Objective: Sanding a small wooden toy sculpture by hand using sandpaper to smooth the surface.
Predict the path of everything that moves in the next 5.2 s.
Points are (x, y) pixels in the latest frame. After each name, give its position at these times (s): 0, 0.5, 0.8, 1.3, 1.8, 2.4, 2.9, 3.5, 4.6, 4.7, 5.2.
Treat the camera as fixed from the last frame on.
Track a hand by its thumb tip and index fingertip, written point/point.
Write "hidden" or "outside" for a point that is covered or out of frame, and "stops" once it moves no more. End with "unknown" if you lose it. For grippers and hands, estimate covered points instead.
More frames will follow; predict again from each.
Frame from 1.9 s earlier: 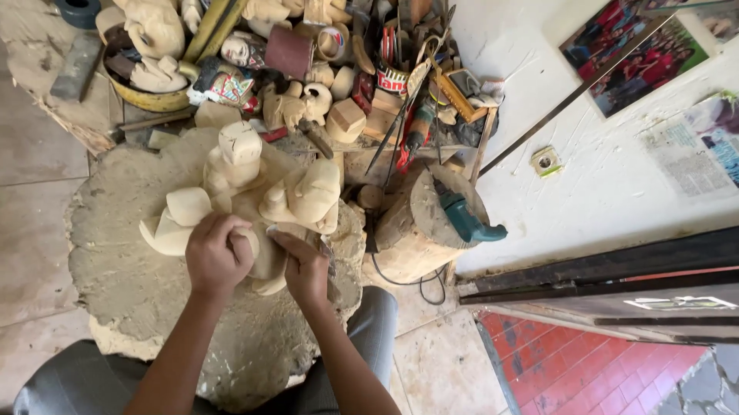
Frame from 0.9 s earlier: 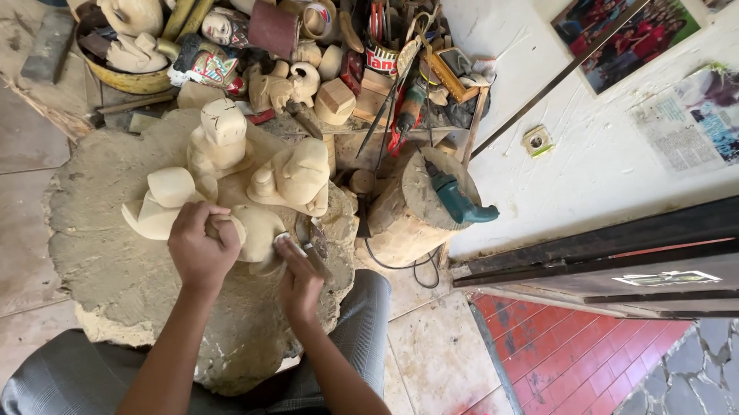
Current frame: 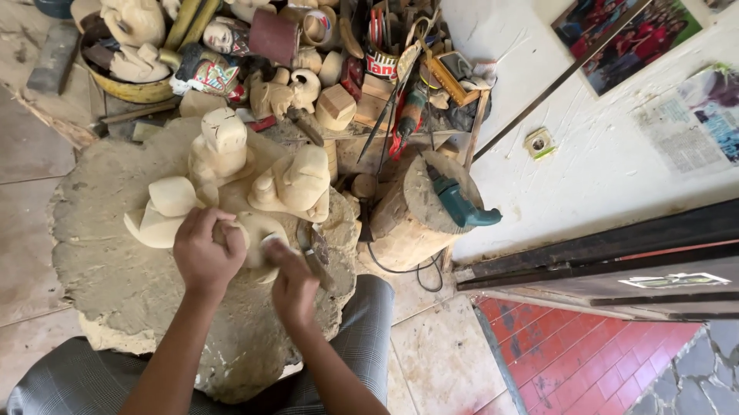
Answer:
pale wooden figurine with rounded head: (254, 240) (253, 242) (252, 241) (247, 241) (249, 245) (248, 241) (234, 247) (254, 257) (268, 234) stops
piece of brown sandpaper: (271, 242) (280, 234) (280, 231) (270, 230) (268, 233) (266, 240) (273, 243) (321, 248) hidden hidden hidden
left hand: (223, 223)/(230, 222) (222, 223)/(229, 221) (222, 223)/(229, 221) (216, 226)/(224, 223) (221, 226)/(228, 224) (219, 225)/(227, 224) (233, 239)/(191, 210) (274, 229)/(263, 217) (258, 222)/(268, 223) stops
right hand: (286, 257)/(264, 249) (296, 249)/(278, 237) (294, 248)/(277, 236) (282, 246)/(265, 239) (280, 252)/(259, 241) (280, 257)/(261, 252) (288, 250)/(268, 241) (332, 250)/(328, 241) (284, 219)/(264, 203) (276, 204)/(253, 199) (281, 217)/(262, 202)

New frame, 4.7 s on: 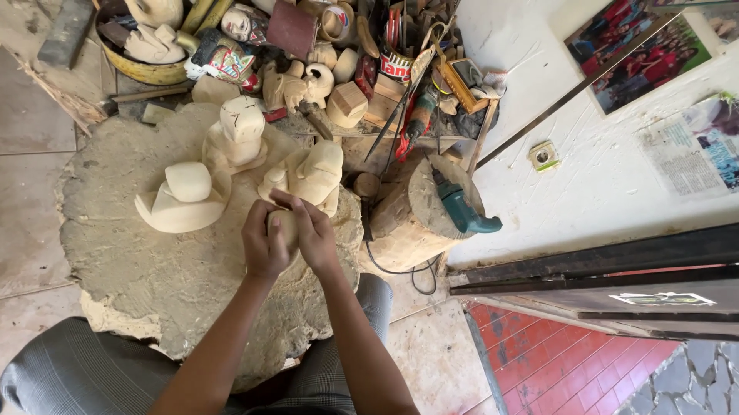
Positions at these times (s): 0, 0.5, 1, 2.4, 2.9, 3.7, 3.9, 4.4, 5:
piece of brown sandpaper: hidden hidden hidden (311, 248) (303, 221) (301, 214) (292, 192) (291, 190) (306, 240)
left hand: (274, 217)/(283, 217) (271, 219)/(282, 216) (273, 220)/(282, 217) (269, 219)/(283, 215) (261, 201)/(270, 192) (275, 208)/(283, 210) (276, 206)/(285, 208) (278, 206)/(284, 208) (278, 200)/(283, 204)
right hand: (296, 199)/(273, 193) (300, 212)/(282, 196) (306, 214)/(289, 197) (332, 230)/(314, 219) (313, 206)/(298, 198) (304, 221)/(294, 202) (298, 198)/(286, 186) (294, 189)/(282, 187) (317, 227)/(304, 242)

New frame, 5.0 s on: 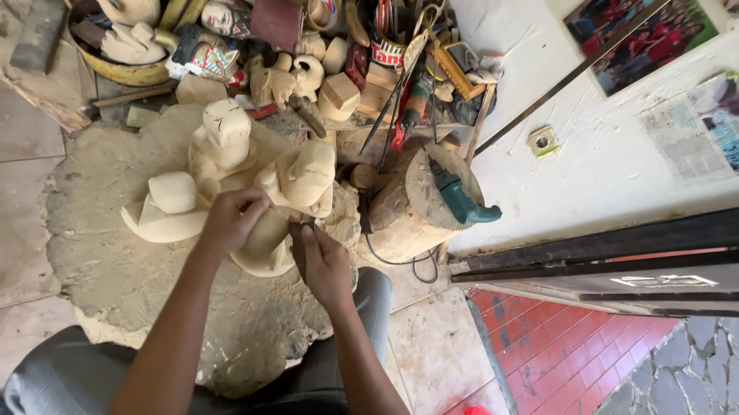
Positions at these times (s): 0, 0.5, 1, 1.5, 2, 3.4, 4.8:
pale wooden figurine with rounded head: (264, 240) (264, 227) (270, 227) (276, 232) (273, 237) (277, 240) (244, 255)
piece of brown sandpaper: (299, 246) (283, 217) (282, 209) (297, 231) (289, 259) (292, 251) (309, 239)
left hand: (268, 205)/(274, 209) (260, 217)/(264, 214) (260, 217)/(270, 217) (260, 215)/(269, 216) (256, 216)/(265, 222) (260, 216)/(266, 221) (200, 236)/(223, 233)
right hand: (309, 231)/(297, 247) (278, 220)/(267, 211) (289, 219)/(278, 202) (298, 224)/(280, 237) (299, 232)/(283, 253) (293, 240)/(284, 233) (321, 229)/(309, 226)

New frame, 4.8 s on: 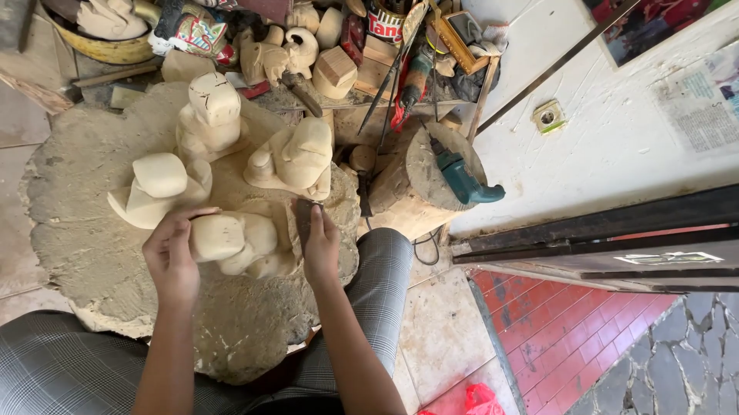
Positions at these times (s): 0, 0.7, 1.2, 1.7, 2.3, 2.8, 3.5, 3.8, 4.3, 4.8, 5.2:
pale wooden figurine with rounded head: (234, 239) (236, 237) (235, 235) (234, 231) (253, 225) (253, 221) (248, 221) (242, 219) (244, 233) (247, 236) (243, 220)
piece of brown sandpaper: (304, 221) (280, 221) (287, 251) (277, 218) (303, 232) (304, 235) (276, 219) hidden hidden hidden hidden
left hand: (186, 219)/(211, 216) (200, 215)/(219, 210) (190, 210)/(212, 209) (211, 216)/(232, 206) (249, 200)/(263, 197) (248, 197)/(256, 186) (221, 205)/(247, 196) (210, 202)/(248, 195) (215, 204)/(244, 197) (214, 201)/(242, 198) (218, 201)/(244, 206)
right hand: (316, 210)/(304, 208) (280, 222)/(275, 213) (291, 260)/(284, 253) (279, 216)/(279, 213) (315, 237)/(314, 228) (320, 240)/(319, 230) (262, 215)/(259, 187) (235, 187)/(227, 186) (223, 211)/(213, 193) (231, 182)/(244, 201) (238, 211)/(228, 187)

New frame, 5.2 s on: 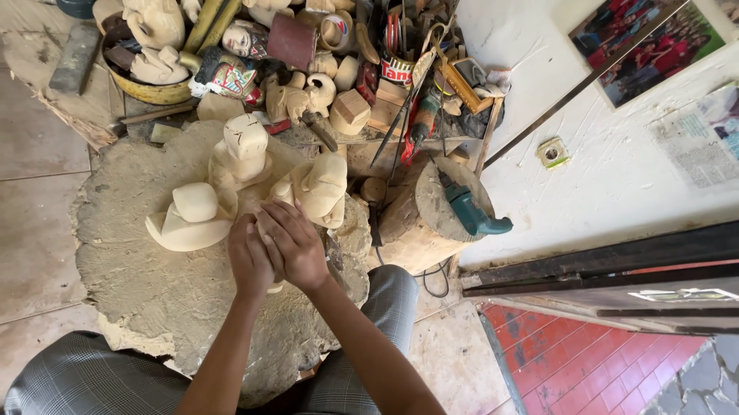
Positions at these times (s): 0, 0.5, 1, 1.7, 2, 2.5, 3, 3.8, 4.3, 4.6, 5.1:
pale wooden figurine with rounded head: (267, 242) (264, 240) (263, 237) (263, 240) (263, 237) (274, 245) (269, 234) (273, 238) (272, 232) (271, 235) (278, 263)
right hand: (264, 234)/(257, 212) (265, 207)/(263, 218) (269, 212)/(263, 205) (262, 206)/(263, 213) (268, 218)/(269, 214) (272, 209)/(277, 219) (274, 217)/(274, 204) (275, 207)/(272, 203) (279, 228)/(280, 204) (276, 210)/(274, 205) (274, 212)/(276, 219)

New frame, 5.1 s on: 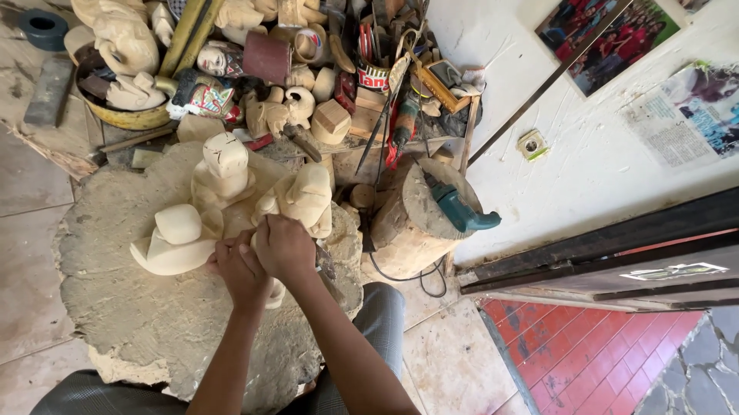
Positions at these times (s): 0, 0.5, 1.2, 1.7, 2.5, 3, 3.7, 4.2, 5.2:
pale wooden figurine with rounded head: (269, 274) (265, 278) (261, 247) (272, 274) (274, 271) (274, 269) (261, 247) (270, 251) (268, 247)
right hand: (260, 224)/(264, 231) (256, 225)/(258, 224) (266, 251)/(266, 236) (251, 222)/(256, 216) (259, 227)/(260, 224) (254, 223)/(261, 236) (271, 222)/(262, 212) (275, 210)/(257, 210) (286, 222)/(273, 207)

